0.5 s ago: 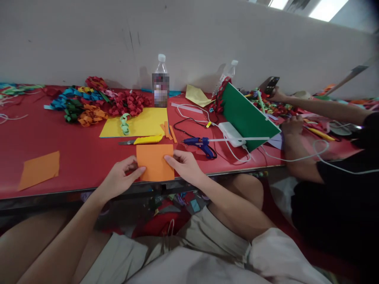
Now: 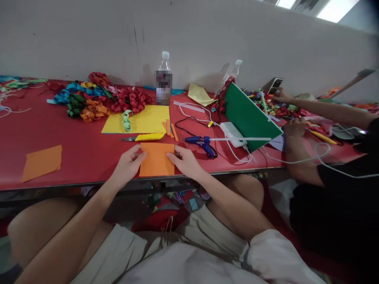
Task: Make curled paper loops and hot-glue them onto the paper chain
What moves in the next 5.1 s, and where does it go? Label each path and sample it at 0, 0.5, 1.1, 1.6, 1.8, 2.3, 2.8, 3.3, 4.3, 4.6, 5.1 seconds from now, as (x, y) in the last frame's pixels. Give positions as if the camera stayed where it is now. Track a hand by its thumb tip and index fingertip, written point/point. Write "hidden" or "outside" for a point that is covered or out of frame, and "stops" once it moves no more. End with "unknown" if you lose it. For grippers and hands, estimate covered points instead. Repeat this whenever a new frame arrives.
orange paper sheet: (157, 159) (159, 165) (155, 164) (157, 165) (157, 166) (159, 166) (160, 168) (163, 160) (159, 155) stops
left hand: (148, 153)/(148, 147) (147, 150)/(154, 149) (154, 153)/(154, 152) (156, 155)/(155, 154) (156, 156)/(155, 154) (157, 158)/(156, 156) (159, 160)/(159, 159) (158, 171)/(158, 149) (159, 157)/(152, 143) (158, 157)/(154, 152) (159, 158)/(155, 155)
right hand: (166, 153)/(167, 157) (169, 153)/(161, 151) (164, 156)/(160, 148) (164, 156)/(161, 155) (163, 158)/(160, 155) (164, 158)/(160, 157) (162, 159)/(160, 161) (171, 150)/(168, 152) (169, 152)/(164, 155) (164, 159)/(164, 149) (166, 156)/(164, 153)

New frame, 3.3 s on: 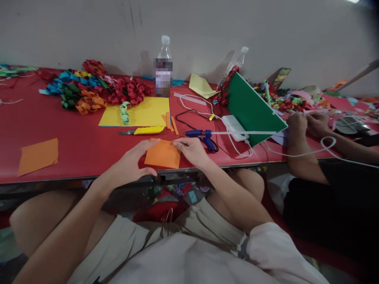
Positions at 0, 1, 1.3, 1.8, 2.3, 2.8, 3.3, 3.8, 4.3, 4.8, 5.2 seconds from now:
orange paper sheet: (163, 154) (160, 149) (159, 150) (161, 151) (159, 150) (159, 151) (159, 152) (165, 159) (154, 160) (163, 162) (159, 156)
left hand: (158, 166)/(158, 143) (159, 151)/(151, 137) (158, 151)/(154, 146) (159, 152)/(155, 149) (155, 147)/(154, 146) (155, 147)/(155, 148) (155, 148)/(155, 150) (162, 154)/(161, 155) (153, 155)/(150, 156) (161, 157)/(156, 160) (159, 153)/(156, 150)
right hand: (172, 144)/(169, 146) (169, 145)/(165, 149) (164, 153)/(164, 143) (166, 150)/(164, 147) (163, 151)/(163, 147) (163, 148)/(163, 148) (164, 147)/(162, 150) (165, 153)/(164, 154) (171, 152)/(171, 155) (162, 155)/(162, 156) (161, 154)/(164, 156)

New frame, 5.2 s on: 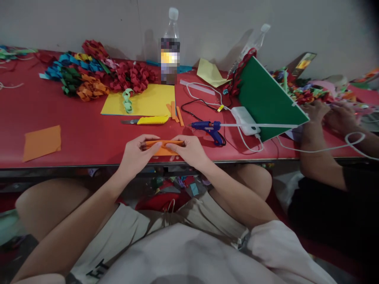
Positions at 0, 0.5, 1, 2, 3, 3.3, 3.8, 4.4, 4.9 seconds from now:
left hand: (162, 143)/(160, 141) (154, 137)/(157, 138) (161, 142)/(160, 140) (163, 142)/(162, 145) (156, 141)/(159, 138) (155, 138)/(159, 138) (158, 140)/(158, 141) (158, 141)/(158, 141) (161, 144)/(160, 145)
right hand: (165, 145)/(168, 147) (165, 145)/(168, 147) (165, 145)/(167, 140) (164, 142)/(165, 150) (169, 141)/(164, 138) (173, 141)/(162, 140) (168, 140)/(164, 140) (168, 141)/(164, 140) (166, 144)/(163, 146)

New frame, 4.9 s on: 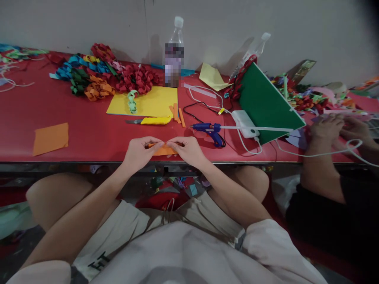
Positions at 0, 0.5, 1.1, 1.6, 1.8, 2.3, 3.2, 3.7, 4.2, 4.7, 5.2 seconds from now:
orange paper sheet: (163, 149) (166, 143) (166, 141) (165, 142) (166, 142) (164, 144) (167, 150) (168, 156) (168, 153) (163, 139) (161, 138)
blue hot glue gun: (211, 130) (211, 130) (211, 130) (211, 130) (211, 130) (211, 130) (211, 130) (211, 130) (211, 130) (199, 136) (175, 143)
left hand: (163, 143)/(163, 144) (164, 150)/(166, 144) (163, 140)/(162, 137) (163, 141)/(161, 137) (165, 143)/(163, 140) (160, 143)/(163, 141) (163, 149)/(164, 144) (159, 153)/(160, 149) (154, 154)/(160, 153) (153, 144)/(157, 145) (153, 144)/(156, 143)
right hand: (168, 143)/(165, 145) (171, 139)/(167, 141) (170, 142)/(167, 137) (168, 144)/(166, 140) (168, 143)/(166, 139) (172, 142)/(166, 142) (172, 149)/(169, 149) (191, 145)/(201, 153) (208, 137)/(214, 132) (193, 141)/(196, 147) (172, 148)/(180, 153)

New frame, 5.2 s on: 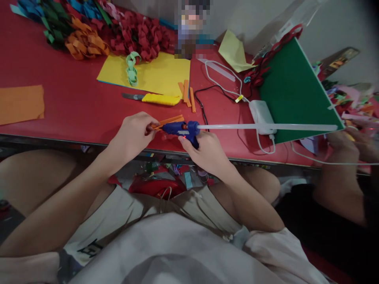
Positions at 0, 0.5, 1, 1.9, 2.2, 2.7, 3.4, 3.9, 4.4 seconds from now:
orange paper sheet: (166, 122) (165, 122) (166, 124) (168, 120) (181, 131) (177, 129) (181, 137) (181, 137) (177, 134)
blue hot glue gun: (185, 131) (186, 129) (201, 125) (231, 121) stops
left hand: (157, 128)/(160, 128) (156, 129)/(160, 127) (156, 129)/(159, 127) (156, 126)/(155, 122) (165, 134)/(165, 130) (160, 125)/(166, 123) (177, 136)/(175, 134) (171, 133)/(169, 126) (164, 138)/(173, 136)
right hand: (181, 137)/(187, 143) (181, 136)/(190, 143) (194, 131)/(201, 142) (230, 143)/(242, 153) (192, 133)/(190, 124) (196, 132)/(187, 128) (180, 136)/(181, 140) (186, 138)/(186, 140) (188, 139)/(178, 133)

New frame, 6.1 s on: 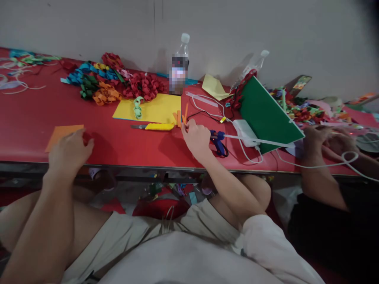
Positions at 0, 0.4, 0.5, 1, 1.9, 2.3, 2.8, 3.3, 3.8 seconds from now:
orange paper sheet: (186, 114) (182, 138) (183, 140) (180, 122) stops
orange paper sheet: (64, 136) (65, 137) (71, 137) (81, 135) (151, 155) (170, 157) (178, 154) (181, 157) (176, 156)
left hand: (94, 138)/(83, 132) (85, 141)/(76, 133) (85, 141)/(75, 133) (86, 141)/(78, 127) (146, 148)/(143, 147) (164, 150)/(168, 144) (173, 148)/(169, 142) (174, 149)/(173, 145) (172, 147)/(171, 146)
right hand: (183, 126)/(188, 129) (179, 138)/(183, 143) (178, 145)/(181, 146) (167, 166)/(169, 154) (165, 151)/(164, 145) (181, 152)/(171, 147) (184, 151)/(180, 150) (186, 151)/(178, 150) (180, 149)/(176, 147)

